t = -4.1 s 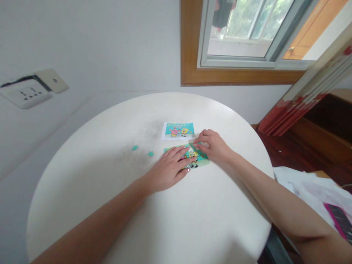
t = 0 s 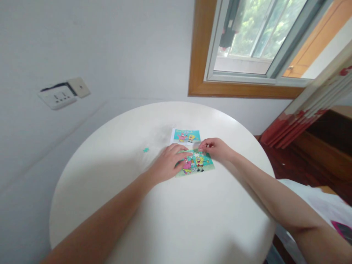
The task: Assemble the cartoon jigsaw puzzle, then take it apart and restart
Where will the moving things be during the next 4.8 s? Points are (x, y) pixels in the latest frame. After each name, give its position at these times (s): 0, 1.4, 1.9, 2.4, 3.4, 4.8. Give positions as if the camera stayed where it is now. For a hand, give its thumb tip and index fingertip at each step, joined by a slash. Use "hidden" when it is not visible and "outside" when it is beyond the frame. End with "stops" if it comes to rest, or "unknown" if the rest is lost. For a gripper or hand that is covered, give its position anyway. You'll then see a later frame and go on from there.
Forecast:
small teal puzzle piece: (146, 150) (146, 150) (146, 150) (146, 150) (161, 149) (162, 146)
left hand: (185, 161)/(192, 156) (190, 170)/(199, 162) (175, 150)/(178, 149) (143, 151)/(143, 152) (160, 150)/(160, 148) (162, 146)/(160, 149)

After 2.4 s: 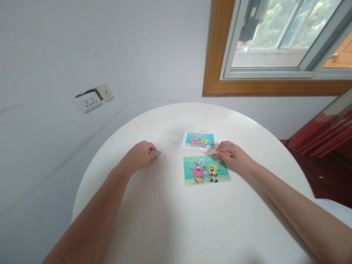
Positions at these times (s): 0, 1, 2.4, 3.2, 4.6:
small teal puzzle piece: (158, 153) (173, 152) (173, 149) (204, 164) (216, 157)
left hand: (155, 154)/(155, 154) (171, 153)/(172, 152) (174, 150)/(172, 152) (198, 166)/(197, 168) (205, 185)/(216, 174)
right hand: (215, 153)/(216, 160) (214, 154)/(217, 162) (214, 154)/(218, 161) (204, 159)/(203, 178) (218, 156)/(215, 158)

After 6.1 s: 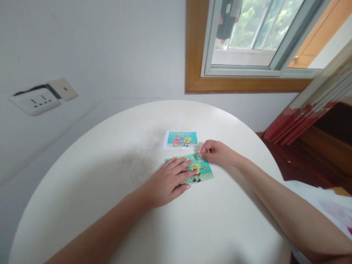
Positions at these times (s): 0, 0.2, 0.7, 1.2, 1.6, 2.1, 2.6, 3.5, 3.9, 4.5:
right hand: (200, 155)/(201, 158) (200, 157)/(199, 158) (204, 158)/(202, 158) (202, 158)/(203, 160) (204, 159)/(204, 160) (202, 158)/(203, 160) (201, 158)/(202, 159) (203, 151)/(203, 155) (201, 152)/(203, 159) (203, 153)/(209, 161)

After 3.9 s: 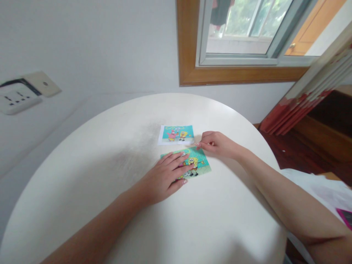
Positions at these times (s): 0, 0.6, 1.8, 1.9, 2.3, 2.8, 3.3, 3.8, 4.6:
cartoon jigsaw puzzle: (186, 164) (186, 164) (183, 165) (184, 165) (200, 159) (225, 143) stops
left hand: (185, 180)/(194, 168) (185, 180)/(194, 167) (144, 145)/(150, 137) (145, 146)/(151, 140) (148, 149)/(154, 142) (162, 164)/(168, 153) (165, 203)/(168, 177) (164, 208)/(165, 182) (166, 209)/(166, 183)
right hand: (197, 146)/(200, 153) (200, 147)/(206, 155) (174, 200)/(169, 168) (172, 208)/(169, 172) (195, 189)/(188, 164) (220, 158)/(214, 146) (209, 196)/(202, 162) (203, 207)/(195, 173) unknown

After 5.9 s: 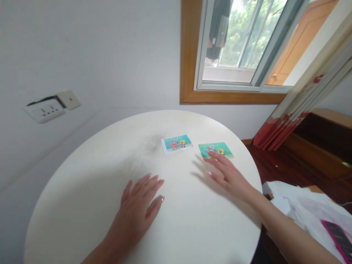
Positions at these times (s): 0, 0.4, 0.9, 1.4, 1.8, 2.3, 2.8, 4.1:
cartoon jigsaw puzzle: (216, 150) (213, 151) (191, 176) (180, 174) (180, 177) (180, 180) (179, 181) (178, 177)
left hand: (158, 198)/(163, 184) (158, 202)/(169, 198) (166, 187)/(172, 179) (175, 169)/(172, 163) (176, 170)/(170, 167) (175, 169)/(169, 169) (175, 170)/(171, 171) (179, 187)/(173, 180)
right hand: (210, 173)/(204, 159) (210, 154)/(211, 143) (188, 181)/(190, 162) (185, 161)/(186, 157) (180, 161)/(184, 161) (177, 162)/(180, 162) (177, 163)/(181, 166) (178, 175)/(182, 171)

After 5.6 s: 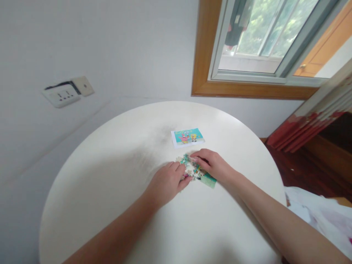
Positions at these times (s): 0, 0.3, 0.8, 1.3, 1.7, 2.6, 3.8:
cartoon jigsaw puzzle: (195, 171) (196, 173) (198, 171) (195, 168) (195, 166) (194, 163) (191, 165)
left hand: (190, 178)/(183, 177) (184, 166)/(184, 167) (191, 176)/(195, 167) (194, 181)/(195, 173) (191, 176)/(195, 168) (192, 176)/(195, 167) (191, 174)/(192, 161)
right hand: (194, 160)/(190, 160) (207, 184)/(206, 165) (208, 185)/(208, 170) (202, 174)/(197, 172) (203, 175)/(200, 163) (205, 164)/(199, 156) (199, 167)/(196, 154)

